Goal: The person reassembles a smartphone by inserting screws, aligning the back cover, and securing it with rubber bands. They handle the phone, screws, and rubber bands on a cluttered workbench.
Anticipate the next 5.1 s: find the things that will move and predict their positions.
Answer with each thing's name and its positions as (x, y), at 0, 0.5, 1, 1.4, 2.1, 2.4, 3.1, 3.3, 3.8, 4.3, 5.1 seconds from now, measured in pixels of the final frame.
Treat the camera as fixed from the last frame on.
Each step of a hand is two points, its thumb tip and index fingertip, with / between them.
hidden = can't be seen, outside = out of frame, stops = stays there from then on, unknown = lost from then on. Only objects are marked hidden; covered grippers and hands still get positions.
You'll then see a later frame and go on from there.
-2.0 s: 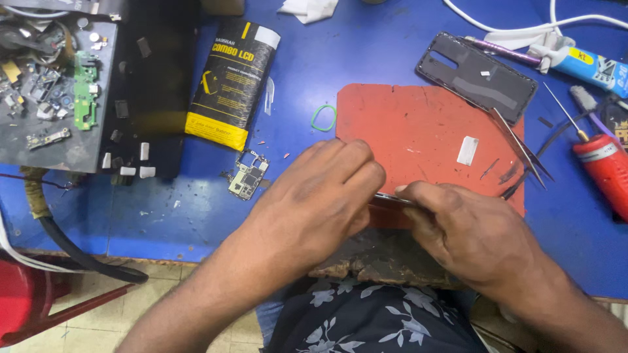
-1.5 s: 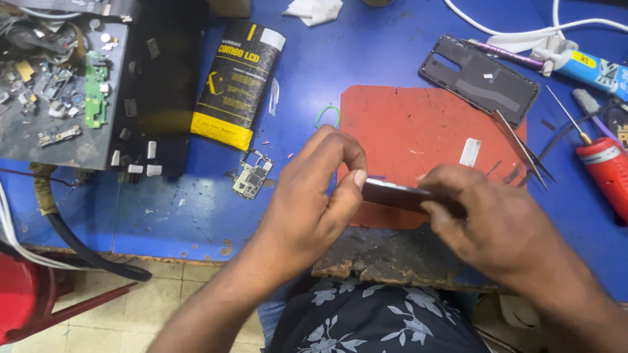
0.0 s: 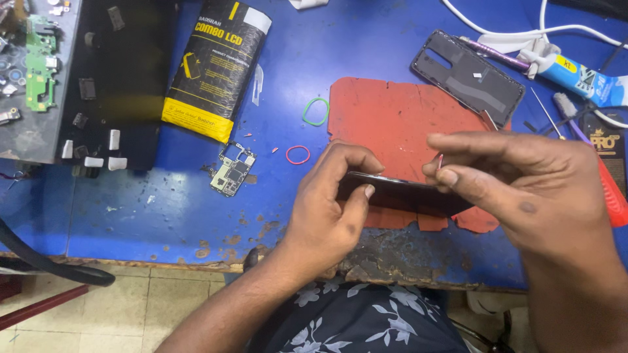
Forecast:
opened smartphone body: (407, 193) (399, 196) (382, 197) (373, 197) (388, 197) (387, 197) (380, 194) (382, 195) (382, 196) (382, 195) (370, 197)
thin purple volume button: (440, 162) hidden hidden hidden (388, 196) (385, 195) stops
left hand: (366, 188)/(371, 168) (373, 195)/(369, 172) (367, 203)/(365, 176) (369, 203)/(368, 177) (369, 204)/(373, 189) (370, 203)/(376, 191) (370, 202)/(370, 169) stops
right hand: (449, 173)/(445, 141) (434, 186)/(427, 169) (400, 205)/(400, 187) (398, 213)/(389, 196) (412, 209)/(412, 191) (408, 218)/(401, 192) (403, 213)/(398, 190) (404, 211)/(403, 193) (405, 209)/(403, 193) (403, 211)/(404, 193) (399, 219)/(386, 195)

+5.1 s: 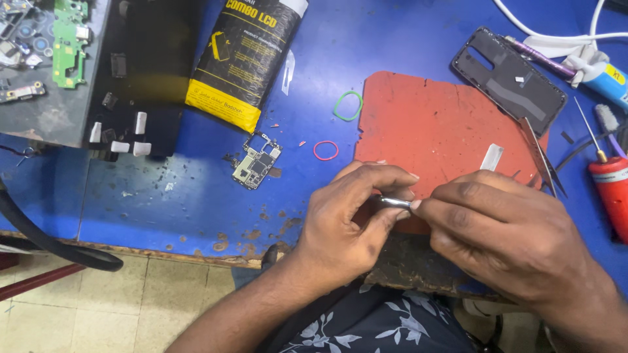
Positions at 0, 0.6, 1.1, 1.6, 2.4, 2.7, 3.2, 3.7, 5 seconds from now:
opened smartphone body: (404, 205) (419, 207) (419, 209) (434, 216) (443, 234) (444, 237) (445, 238) (442, 236) (428, 201)
metal tweezers: (542, 155) (542, 155) (542, 155) (542, 155) (542, 155) (542, 155) (542, 155) (542, 155) (559, 152)
left hand: (401, 208)/(408, 177) (402, 212)/(409, 179) (401, 211)/(411, 179) (408, 214)/(415, 187) (408, 279)/(418, 210) (412, 274)/(417, 217) (409, 278)/(419, 219) (408, 276)/(415, 211) (387, 233)/(431, 167)
right hand: (431, 230)/(422, 205) (439, 224)/(444, 206) (439, 226)/(443, 211) (452, 236)/(461, 212) (444, 257)/(443, 259) (442, 263)/(438, 262) (442, 266)/(439, 265) (440, 265)/(436, 260) (556, 183)/(557, 180)

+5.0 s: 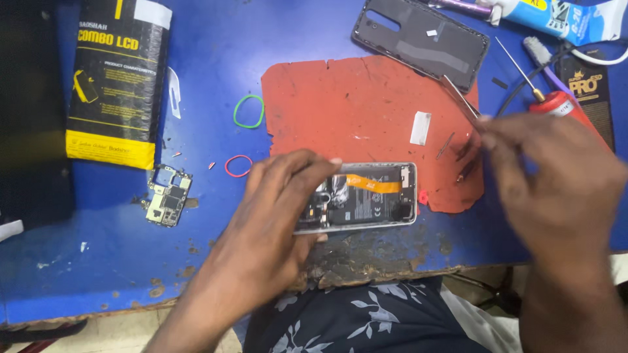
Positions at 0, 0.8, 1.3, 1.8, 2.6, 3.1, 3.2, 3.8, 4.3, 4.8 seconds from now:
opened smartphone body: (345, 198) (352, 193) (345, 196) (344, 192) (309, 197) (308, 192) (307, 194) (309, 191) (333, 204) (360, 219)
metal tweezers: (471, 110) (475, 106) (387, 130) stops
thin purple volume button: hidden hidden (338, 192) (337, 189) (315, 192) (313, 188) (312, 189) (316, 185) (362, 156) hidden
left hand: (315, 241)/(333, 164) (311, 237)/(308, 177) (287, 212)/(280, 193) (292, 225)/(300, 202) (283, 219)/(290, 192) (283, 215)/(290, 190) (283, 214)/(288, 191) (283, 209)/(282, 193) (294, 217)/(278, 200) (305, 259)/(297, 224)
right hand: (485, 139)/(484, 137) (490, 124)/(501, 102) (394, 198)/(384, 171) (388, 192)/(382, 170) (346, 198)/(322, 173) (334, 194)/(327, 175) (334, 193)/(327, 177) (321, 193)/(318, 167) (383, 153)/(400, 117) (383, 154)/(389, 140)

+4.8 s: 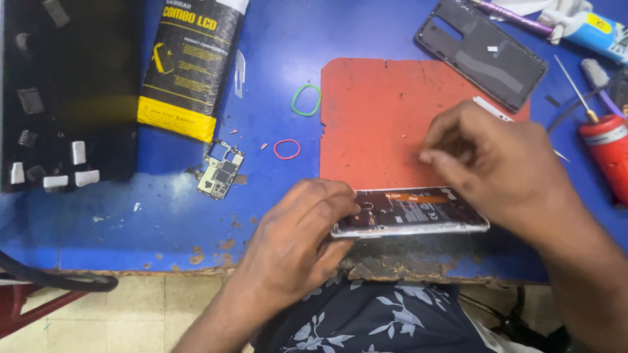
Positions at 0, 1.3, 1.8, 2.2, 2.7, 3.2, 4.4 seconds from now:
opened smartphone body: (408, 212) (390, 216) (397, 201) (390, 199) stops
metal tweezers: (498, 113) (498, 113) (506, 121) (483, 186) (451, 277) (450, 282) (458, 273)
left hand: (346, 244)/(349, 208) (346, 257)/(355, 204) (359, 241)/(363, 190) (353, 240)/(362, 186) (349, 244)/(362, 185) stops
right hand: (429, 156)/(437, 144) (402, 261)/(406, 222) (528, 141)/(531, 131) unknown

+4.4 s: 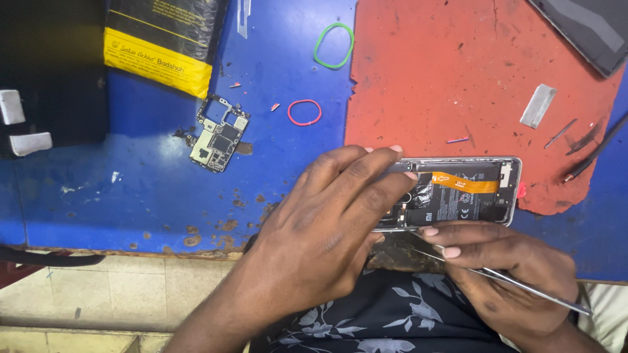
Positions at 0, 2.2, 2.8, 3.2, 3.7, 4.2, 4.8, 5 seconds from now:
opened smartphone body: (436, 194) (447, 191) (456, 186) (451, 184) (459, 182) (452, 193) stops
metal tweezers: (498, 276) hidden (621, 117) stops
thin purple volume button: (458, 140) (458, 140) (458, 140) (458, 140) (458, 140) (468, 136) (467, 130) (467, 130)
left hand: (377, 239)/(406, 176) (385, 235)/(414, 174) (390, 232)/(421, 183) (378, 228)/(417, 187) (391, 219)/(432, 190) (386, 236)/(422, 184) (378, 233)/(411, 173) (379, 231)/(414, 174)
right hand: (439, 253)/(454, 251) outside/(619, 173) (619, 167)/(608, 170) (624, 159)/(611, 160) (574, 144)/(572, 135) (486, 153)/(482, 130) (536, 117)/(540, 103) (518, 119)/(523, 105)

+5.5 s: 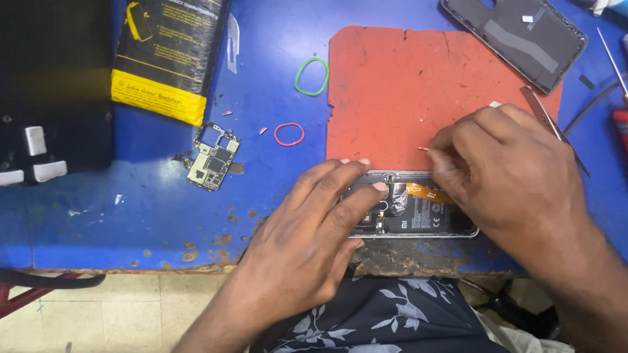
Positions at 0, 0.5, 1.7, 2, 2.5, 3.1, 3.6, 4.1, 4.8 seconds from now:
opened smartphone body: (410, 204) (406, 207) (406, 201) (404, 202) (393, 200) (386, 199) (392, 194) (393, 193) (398, 196)
thin purple volume button: (426, 149) (466, 180) hidden hidden hidden hidden hidden hidden hidden
left hand: (357, 242)/(379, 186) (360, 245)/(380, 187) (368, 248)/(372, 185) (374, 246)/(369, 186) (376, 227)/(359, 199) (375, 221)/(357, 199) (373, 213)/(351, 184) (370, 201)/(358, 176) (378, 202)/(360, 167)
right hand: (433, 157)/(445, 148) (470, 189)/(493, 192) (415, 251)/(399, 227) (412, 239)/(408, 221) (423, 208)/(414, 207) (429, 213)/(401, 205) (425, 202)/(428, 193) (429, 200)/(423, 191) (421, 206)/(424, 198)

